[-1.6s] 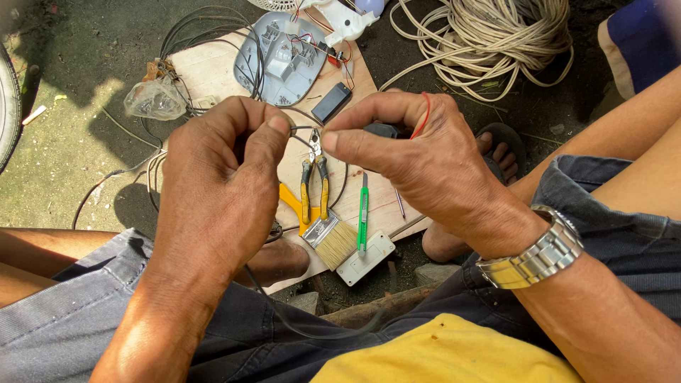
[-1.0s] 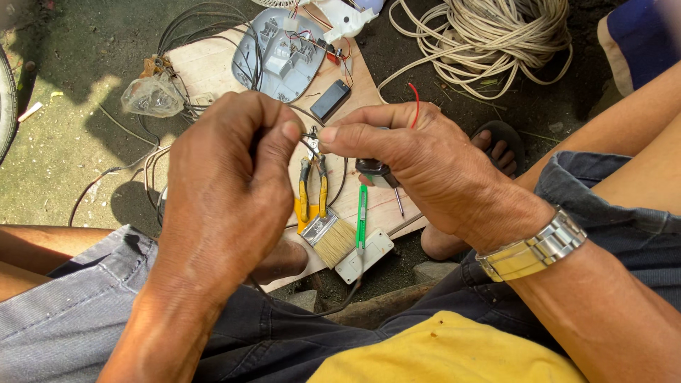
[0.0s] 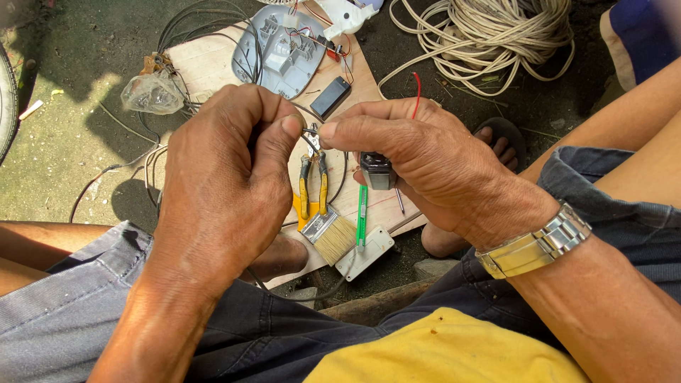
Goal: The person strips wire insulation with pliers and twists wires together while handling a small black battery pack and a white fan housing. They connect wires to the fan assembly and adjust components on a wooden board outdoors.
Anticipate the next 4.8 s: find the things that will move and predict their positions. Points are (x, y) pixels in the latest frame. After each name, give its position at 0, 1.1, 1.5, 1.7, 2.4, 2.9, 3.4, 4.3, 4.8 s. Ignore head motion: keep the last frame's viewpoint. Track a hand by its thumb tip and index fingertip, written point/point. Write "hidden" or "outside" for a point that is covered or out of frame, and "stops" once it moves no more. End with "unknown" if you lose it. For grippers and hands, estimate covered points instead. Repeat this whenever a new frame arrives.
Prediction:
black battery pack with red lead: (378, 170) (383, 157) (381, 158) (382, 159) (384, 160) (385, 163) (377, 139) (372, 148) (374, 162)
short black two-core cable: (270, 294) (254, 264) (263, 252) (265, 260) (272, 247) (277, 198) (302, 134) (303, 148) (304, 149)
left hand: (288, 121)/(279, 138) (281, 102)/(279, 120) (300, 132)/(320, 136) (305, 104)/(333, 134) (314, 133)/(333, 142) (315, 140)/(321, 160) (336, 132)/(336, 143) (335, 138)/(328, 163) (343, 149)/(335, 143)
right hand: (332, 132)/(320, 148) (337, 106)/(323, 117) (349, 103)/(333, 118) (349, 101)/(350, 128) (349, 103)/(334, 125) (349, 106)/(346, 129) (379, 59)/(353, 102) (367, 104)/(345, 120) (357, 120)/(349, 119)

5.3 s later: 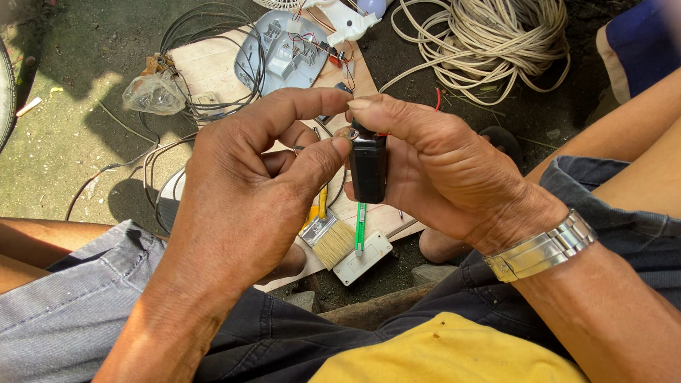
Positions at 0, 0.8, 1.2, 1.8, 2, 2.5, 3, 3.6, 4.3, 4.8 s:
black battery pack with red lead: (369, 165) (371, 164) (371, 164) (371, 171) (371, 174) (373, 179) (372, 182) (371, 188) (374, 198) (365, 185)
short black two-core cable: (297, 150) (302, 149) (299, 152) (330, 155) (301, 172) (289, 168) (295, 164) (302, 163) hidden hidden
left hand: (342, 147)/(345, 105) (342, 147)/(348, 136) (340, 150)/(344, 142) (321, 141)/(333, 149) (336, 181)/(327, 131) (333, 162)/(332, 152) (333, 150)/(345, 173) (333, 157)/(333, 157) (345, 169)/(337, 163) (335, 155)/(327, 151)
right hand: (366, 103)/(333, 111) (376, 125)/(343, 119) (371, 127)/(350, 115) (366, 131)/(350, 125) (364, 133)/(350, 132) (363, 140)/(354, 142) (362, 148)/(349, 142) (361, 138)/(328, 147) (358, 144)/(346, 154) (360, 143)/(346, 149)

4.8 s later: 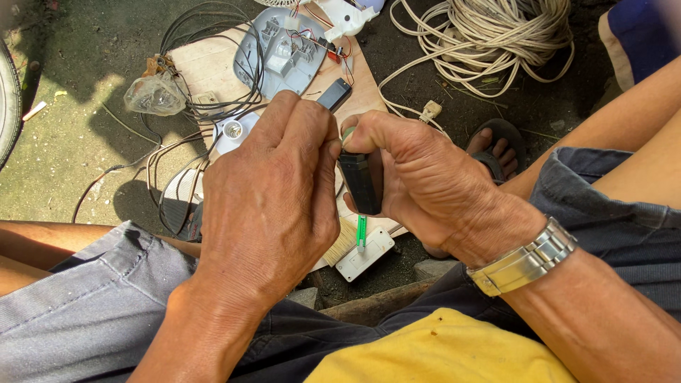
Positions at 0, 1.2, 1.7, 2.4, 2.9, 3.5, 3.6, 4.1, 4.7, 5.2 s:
black battery pack with red lead: (362, 179) (365, 168) (373, 175) (359, 169) (348, 136) (350, 125) (348, 126) (346, 127) (337, 127) (343, 155)
short black two-core cable: hidden hidden hidden hidden (359, 263) (317, 305) (310, 307) (279, 309) (285, 260) (282, 264)
left hand: (331, 148)/(322, 145) (332, 146)/(325, 143) (352, 163)/(338, 151) (341, 165)/(325, 155) (309, 139)/(304, 163) (299, 157)/(302, 174) (303, 154)/(294, 179) (319, 120)/(325, 171) (308, 136)/(299, 118) (305, 135)/(299, 119)
right hand: (356, 136)/(342, 143) (375, 125)/(361, 128) (360, 148)/(366, 143) (345, 137)/(335, 128) (337, 118)/(322, 110) (347, 123)/(332, 96) (348, 122)/(330, 97) (335, 152)/(339, 104) (342, 127)/(325, 137) (342, 130)/(335, 153)

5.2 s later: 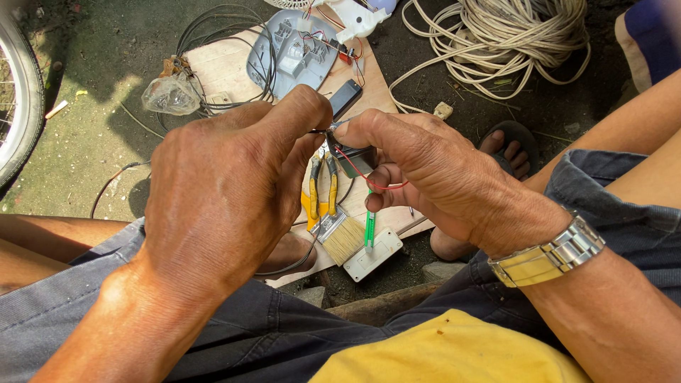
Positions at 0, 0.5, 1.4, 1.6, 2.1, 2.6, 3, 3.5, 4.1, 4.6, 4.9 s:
black battery pack with red lead: (353, 157) (357, 165) (360, 125) (362, 127) (359, 128) (370, 151) (368, 160) (364, 177) (357, 171) (367, 127) (366, 135)
short black two-core cable: (293, 265) (289, 261) (258, 293) (260, 290) (262, 236) (248, 307) (257, 290) (280, 244) (289, 283) (273, 287) (270, 286)
left hand: (317, 137)/(311, 122) (321, 141)/(317, 128) (309, 134)/(310, 155) (315, 132)/(310, 148) (317, 123)/(313, 132) (331, 149)/(327, 114) (329, 141)/(337, 105) (319, 234)/(323, 142) (316, 156)/(313, 133) (312, 133)/(305, 154) (318, 150)/(320, 160)
right hand: (353, 132)/(345, 155) (353, 131)/(342, 153) (334, 144)/(342, 113) (336, 141)/(343, 115) (362, 117)/(357, 124) (364, 125)/(354, 150) (360, 131)/(362, 156) (345, 144)/(354, 162) (348, 143)/(355, 165) (340, 144)/(349, 114) (337, 155)/(359, 115)

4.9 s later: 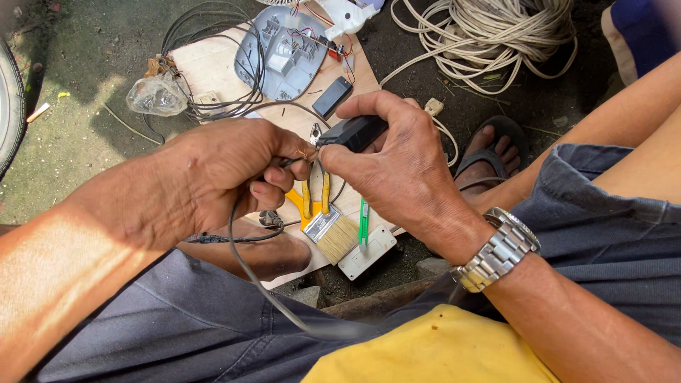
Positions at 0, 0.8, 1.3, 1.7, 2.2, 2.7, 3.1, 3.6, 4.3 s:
black battery pack with red lead: (353, 133) (358, 141) (370, 151) (372, 152) (380, 148) (380, 144) (373, 151) (368, 154) (373, 127)
short black two-core cable: (261, 287) (303, 145) (290, 257) (314, 252) (299, 221) (346, 117) (325, 105) (187, 85) (326, 128)
left hand: (306, 149)/(307, 159) (296, 140)/(299, 147) (350, 184)/(326, 158) (341, 141)/(336, 149) (339, 130)/(341, 137) (350, 101)/(349, 113) (344, 118)/(339, 118) (340, 117)/(332, 112) (330, 92)/(343, 102)
right hand: (325, 154)/(346, 112) (352, 124)/(348, 134) (364, 121)/(361, 150) (362, 122)/(361, 145) (372, 120)/(378, 145) (371, 116)/(377, 139) (367, 118)/(374, 143) (366, 112)/(399, 145) (380, 82)/(370, 122)

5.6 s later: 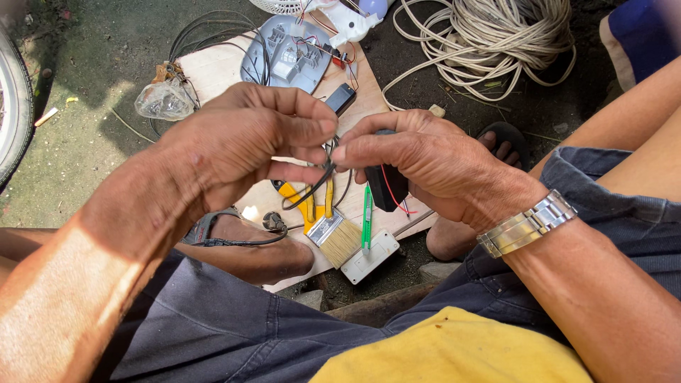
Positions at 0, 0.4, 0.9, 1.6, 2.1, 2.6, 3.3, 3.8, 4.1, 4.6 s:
black battery pack with red lead: (386, 179) (386, 178) (389, 176) (424, 139) (411, 137) (401, 149) (393, 148) (391, 151) (391, 154) (396, 149)
short black two-core cable: (317, 185) (317, 186) (329, 178) (415, 66) (378, 104) (371, 110) (355, 129) (349, 136) (346, 141) (356, 135)
left hand: (328, 129)/(330, 127) (332, 130)/(340, 121) (304, 86)/(305, 93) (411, 157)/(406, 127) (419, 163)/(385, 164) (383, 142)/(373, 174) (356, 95)/(357, 109) (336, 90)/(339, 94) (336, 94)/(333, 87) (345, 99)/(343, 100)
right hand: (343, 154)/(341, 163) (344, 152)/(342, 166) (354, 141)/(352, 153) (406, 85)/(408, 93) (396, 88)/(401, 96) (382, 97)/(387, 99) (376, 92)/(371, 88) (371, 94)/(361, 94) (368, 96)/(360, 100) (388, 88)/(381, 99)

